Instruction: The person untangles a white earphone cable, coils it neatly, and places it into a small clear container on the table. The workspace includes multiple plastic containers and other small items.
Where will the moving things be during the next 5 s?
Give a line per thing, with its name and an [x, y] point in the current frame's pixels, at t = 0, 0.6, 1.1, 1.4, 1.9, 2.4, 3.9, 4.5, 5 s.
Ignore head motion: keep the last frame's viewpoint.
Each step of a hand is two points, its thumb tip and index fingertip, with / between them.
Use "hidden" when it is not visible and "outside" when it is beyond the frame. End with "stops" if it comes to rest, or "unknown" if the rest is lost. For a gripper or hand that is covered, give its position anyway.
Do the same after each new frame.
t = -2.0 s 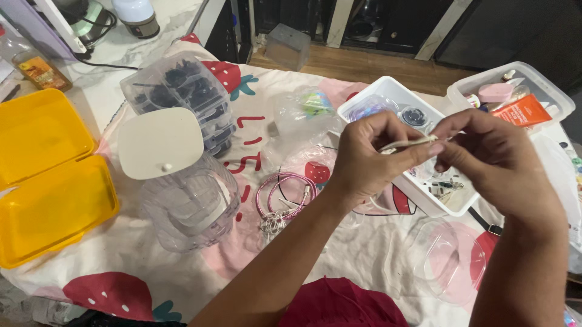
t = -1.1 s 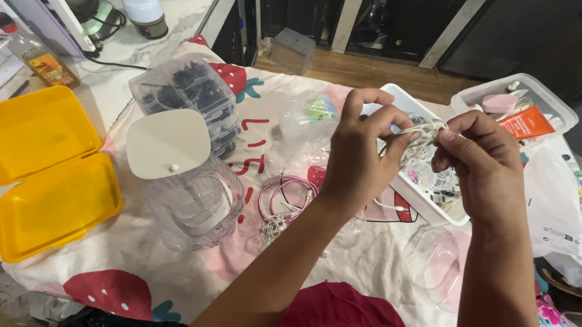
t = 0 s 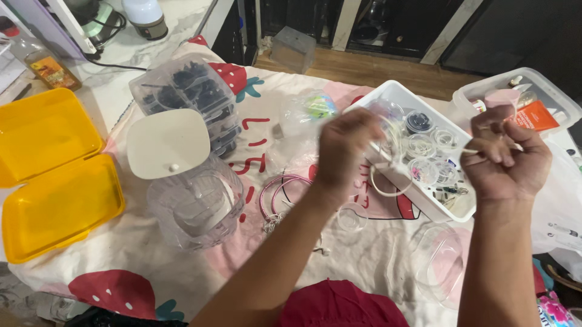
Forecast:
white earphone cable: [393, 156] [405, 137] [450, 157] [448, 163] [475, 174] [436, 159] [440, 142] [430, 134] [429, 135]
left hand: [377, 115]/[381, 124] [407, 98]/[429, 110] [399, 119]/[383, 153] [367, 94]/[382, 130] [380, 123]/[366, 143] [416, 161]/[392, 126] [424, 145]/[433, 130] [421, 149]/[415, 105] [415, 144]/[416, 105]
right hand: [513, 131]/[508, 111] [432, 133]/[417, 115] [471, 109]/[461, 128] [473, 118]/[460, 136] [494, 134]/[494, 136] [450, 136]/[454, 127] [467, 151]/[471, 132] [451, 159]/[457, 141] [451, 149]/[471, 120]

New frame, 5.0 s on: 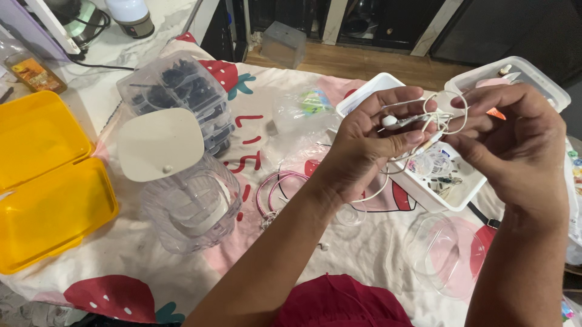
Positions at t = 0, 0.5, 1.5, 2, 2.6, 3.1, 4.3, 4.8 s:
white earphone cable: [432, 125] [427, 128] [419, 139] [429, 139] [426, 136] [424, 142] [461, 126] [460, 126]
left hand: [418, 134]/[418, 95] [428, 137]/[436, 119] [416, 119]/[417, 124] [422, 126]/[421, 129] [426, 118]/[421, 131] [436, 133]/[407, 166] [449, 144]/[442, 109] [441, 143]/[431, 121]
right hand: [454, 139]/[474, 108] [447, 141]/[467, 118] [421, 152]/[432, 140] [446, 130]/[453, 124] [414, 158]/[424, 135] [431, 141]/[436, 129] [500, 125]/[486, 132] [476, 140]/[481, 136]

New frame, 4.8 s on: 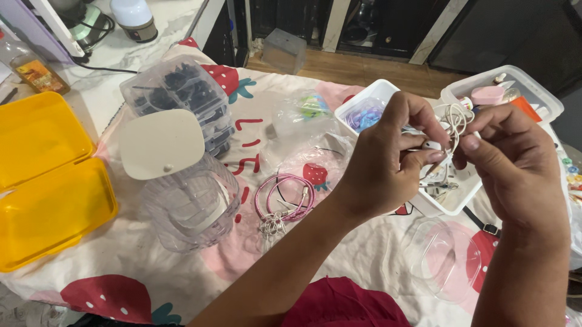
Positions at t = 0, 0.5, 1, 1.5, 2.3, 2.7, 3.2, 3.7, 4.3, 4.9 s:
white earphone cable: [452, 127] [445, 131] [431, 130] [425, 136] [426, 157] [417, 155] [414, 156] [413, 146] [424, 132] [422, 134]
left hand: [433, 144]/[423, 122] [440, 139]/[437, 131] [423, 134]/[415, 136] [422, 140]/[411, 136] [420, 165]/[406, 164] [419, 149]/[412, 148] [407, 136]/[401, 142] [403, 129]/[389, 127] [409, 129]/[403, 129] [414, 127]/[419, 128]
right hand: [467, 141]/[473, 137] [446, 137]/[469, 132] [419, 145]/[439, 115] [434, 134]/[439, 135] [489, 123]/[499, 120] [440, 155]/[444, 134] [447, 137]/[452, 140] [446, 142]/[442, 131] [443, 132]/[453, 127] [419, 160]/[437, 124]

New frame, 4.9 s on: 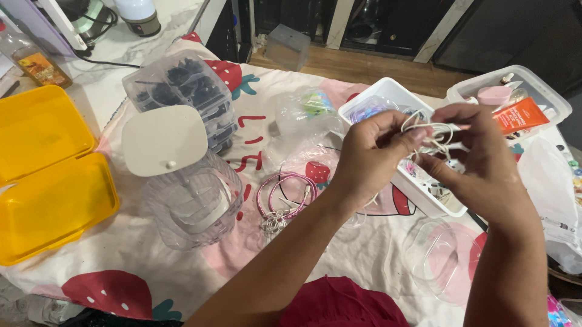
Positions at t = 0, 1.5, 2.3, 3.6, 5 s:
white earphone cable: [429, 136] [428, 146] [427, 138] [429, 146] [409, 147]
left hand: [422, 129]/[427, 130] [429, 153]/[447, 139] [417, 147]/[420, 137] [417, 151]/[431, 134] [386, 157]/[381, 126]
right hand: [426, 163]/[444, 127] [530, 124]/[529, 128] [449, 140]/[458, 136] [446, 141]/[444, 128] [449, 134]/[459, 131]

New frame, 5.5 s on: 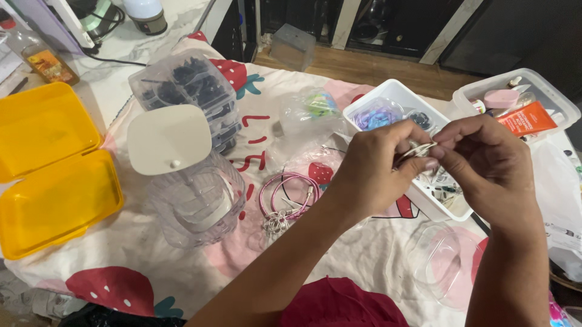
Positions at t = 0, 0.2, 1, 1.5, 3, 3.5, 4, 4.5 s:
white earphone cable: [422, 151] [429, 153] [431, 146] [403, 162] [405, 166] [405, 151] [464, 156] [445, 137]
left hand: [433, 163]/[422, 145] [426, 141]/[423, 141] [382, 169]/[385, 157] [375, 156]/[374, 140] [402, 177]/[396, 164] [405, 158]/[388, 155] [388, 147]/[389, 143] [442, 140]/[429, 131]
right hand: [437, 151]/[443, 142] [435, 165]/[445, 139] [527, 128]/[524, 123] outside [438, 150]/[423, 155] [499, 119]/[478, 131] [580, 127]/[556, 135] [524, 115]/[512, 132]

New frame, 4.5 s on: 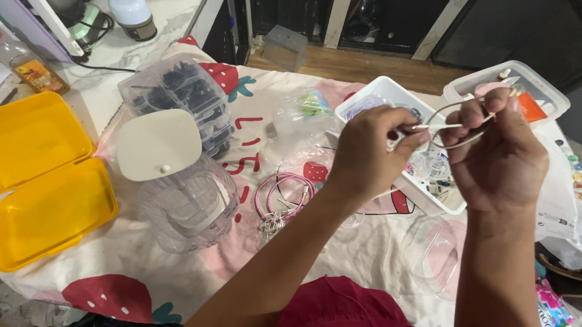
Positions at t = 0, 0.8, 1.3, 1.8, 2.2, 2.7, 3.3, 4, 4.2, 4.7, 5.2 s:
white earphone cable: [435, 132] [419, 165] [356, 159] [355, 154] [376, 143] [382, 152] [394, 160] [431, 170] [435, 166] [424, 154] [419, 146]
left hand: [431, 135]/[418, 126] [334, 167]/[333, 163] [346, 121]/[343, 119] [358, 127]/[346, 110] [372, 159]/[359, 136] [376, 119]/[343, 138] [348, 166]/[332, 151] [386, 135]/[389, 143] [419, 173]/[416, 150] [421, 159]/[424, 160] [398, 131]/[407, 144]
right hand: [512, 107]/[500, 125] [569, 135]/[577, 156] [382, 156]/[378, 150] [378, 137]/[379, 133] [440, 109]/[447, 103] [447, 117]/[451, 108] [479, 117]/[483, 98] [513, 108]/[529, 83] [501, 106]/[514, 82] [470, 111]/[457, 100] [445, 141]/[444, 115]

